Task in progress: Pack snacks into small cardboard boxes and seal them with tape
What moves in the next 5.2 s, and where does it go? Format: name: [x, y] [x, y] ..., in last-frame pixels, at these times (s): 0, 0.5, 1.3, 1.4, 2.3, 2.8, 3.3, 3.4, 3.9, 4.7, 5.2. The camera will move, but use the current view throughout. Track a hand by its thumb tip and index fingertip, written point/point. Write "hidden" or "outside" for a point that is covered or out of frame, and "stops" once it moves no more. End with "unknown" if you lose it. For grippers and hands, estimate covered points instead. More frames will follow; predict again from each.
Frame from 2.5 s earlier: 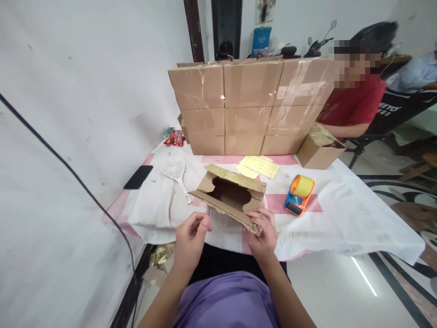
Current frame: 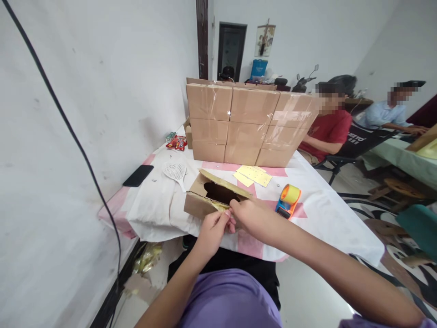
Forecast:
small cardboard box: [216, 199] [214, 201] [207, 195] [208, 197] [214, 195] [214, 203] [218, 209] [219, 214] [220, 213] [231, 206] [227, 204]
strip of used yellowish tape: [218, 206] [223, 212] [221, 207] [221, 207] [224, 213] [219, 217] [226, 220] [225, 222] [224, 225] [235, 217] [238, 214]
left hand: [231, 209]/[233, 225] [231, 214]/[227, 231] [229, 209]/[227, 227] [233, 211]/[231, 230] [241, 219]/[235, 234] [242, 224]/[232, 241] [245, 230]/[235, 244] [245, 228]/[238, 244] [251, 233]/[249, 238] [249, 226]/[241, 236] [248, 220]/[246, 228]
right hand: [238, 216]/[236, 215] [236, 207]/[238, 208] [244, 215]/[241, 215] [244, 215]/[240, 216] [253, 215]/[247, 217] [246, 225]/[245, 221] [249, 226]/[251, 223] [249, 226]/[251, 223] [251, 232]/[248, 225] [252, 226]/[253, 227] [250, 214]/[252, 220]

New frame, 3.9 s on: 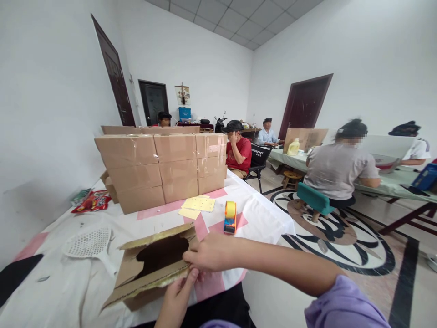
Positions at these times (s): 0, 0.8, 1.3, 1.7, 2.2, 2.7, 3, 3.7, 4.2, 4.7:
small cardboard box: [156, 267] [167, 250] [163, 250] [164, 247] [162, 250] [164, 248] [163, 249] [162, 250] [165, 249] [167, 249]
strip of used yellowish tape: [167, 279] [177, 261] [180, 255] [180, 255] [182, 259] [182, 261] [182, 261] [176, 262] [171, 262] [167, 263]
left hand: [196, 268]/[199, 276] [192, 262]/[189, 279] [189, 255]/[192, 265] [189, 257]/[193, 259] [187, 259]/[185, 274] [186, 254]/[184, 267] [186, 255]/[185, 265] [182, 260]/[188, 264] [176, 262]/[176, 277] [172, 261]/[169, 284]
right hand: [194, 267]/[191, 261] [193, 260]/[195, 261] [191, 248]/[194, 253] [189, 247]/[195, 252] [190, 247]/[194, 253] [185, 255]/[185, 255] unknown

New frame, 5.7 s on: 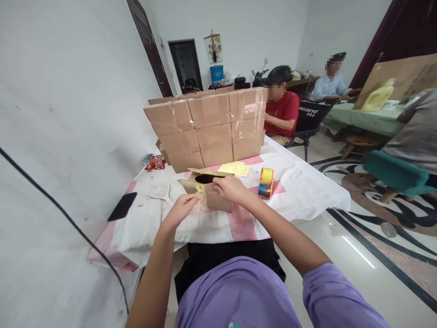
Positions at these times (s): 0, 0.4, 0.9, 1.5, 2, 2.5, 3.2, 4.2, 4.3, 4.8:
small cardboard box: [208, 191] [208, 192] [208, 200] [217, 196] [220, 195] [220, 192] [219, 194] [220, 196] stops
strip of used yellowish tape: [201, 197] [197, 200] [194, 208] [197, 210] [196, 208] [195, 195] [197, 195] [194, 193] [194, 192] [198, 194]
left hand: [199, 196]/[193, 205] [196, 200]/[195, 207] [194, 198]/[192, 203] [204, 197]/[200, 206] [202, 206]/[203, 201] [205, 196]/[204, 201] [201, 199]/[205, 203] [201, 196]/[199, 204] [199, 195]/[199, 203] [200, 195]/[195, 205]
right hand: [216, 186]/[215, 187] [221, 183]/[220, 184] [203, 191]/[206, 189] [211, 193]/[210, 191] [205, 195]/[206, 188] [203, 194]/[204, 189] [206, 194]/[207, 190] [204, 194]/[203, 192] [205, 194]/[204, 191] [207, 193]/[207, 193]

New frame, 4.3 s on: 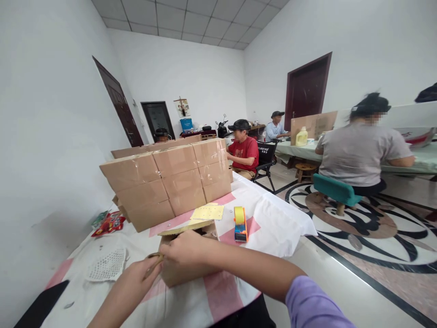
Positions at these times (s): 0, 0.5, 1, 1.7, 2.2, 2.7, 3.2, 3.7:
small cardboard box: [189, 256] [192, 254] [190, 256] [191, 257] [185, 260] [195, 237] stops
strip of used yellowish tape: [154, 261] [158, 263] [152, 268] [156, 265] [134, 287] [85, 322] [142, 286] [182, 251]
left hand: [161, 264]/[162, 275] [161, 265]/[154, 282] [153, 273]/[156, 284] [158, 269]/[162, 275] [129, 298]/[136, 297] [87, 298]/[99, 288] [138, 265]/[136, 247] [84, 279]/[105, 260]
right hand: [168, 259]/[168, 256] [171, 258]/[172, 257] [170, 255]/[172, 255] [163, 260]/[165, 251] [155, 266]/[155, 262] [171, 229]/[172, 223] [135, 323]/outside [171, 284]/[163, 282]

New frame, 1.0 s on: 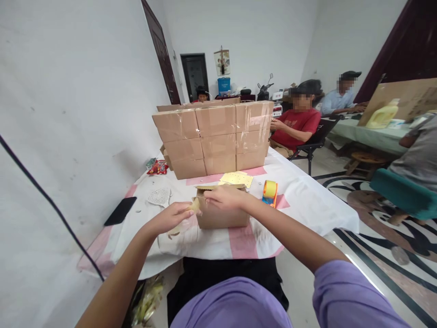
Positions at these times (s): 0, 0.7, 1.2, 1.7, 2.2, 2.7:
small cardboard box: [223, 209] [223, 210] [218, 210] [229, 195] stops
strip of used yellowish tape: [195, 207] [197, 206] [180, 215] [154, 224] [189, 217] [217, 202]
left hand: [195, 211]/[196, 219] [199, 209]/[201, 215] [178, 221]/[181, 222] [154, 210]/[159, 207] [189, 201]/[186, 188] [153, 198]/[164, 190]
right hand: [207, 202]/[208, 203] [202, 205]/[203, 198] [196, 207]/[195, 204] [210, 183]/[210, 178] [185, 238]/[183, 243] [207, 223]/[201, 219]

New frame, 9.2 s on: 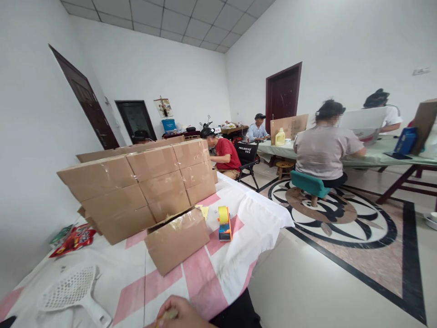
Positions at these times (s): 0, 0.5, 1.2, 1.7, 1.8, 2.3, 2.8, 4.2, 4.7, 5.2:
small cardboard box: [178, 240] [178, 240] [178, 240] [178, 240] [178, 240] [173, 235] [173, 240] [196, 236] [182, 239] [168, 239]
strip of used yellowish tape: [171, 313] outside outside hidden hidden hidden hidden hidden hidden hidden
red snack packet: [74, 241] [74, 241] [74, 241] [74, 241] [74, 241] [74, 241] [74, 241] hidden [35, 248] [102, 231]
right hand: outside/[159, 318] outside outside [194, 245]/[199, 233] [198, 231]/[205, 212] [193, 235]/[195, 224] [216, 213]/[221, 206] [202, 238]/[207, 233] [196, 236]/[197, 238] [196, 236]/[195, 232]

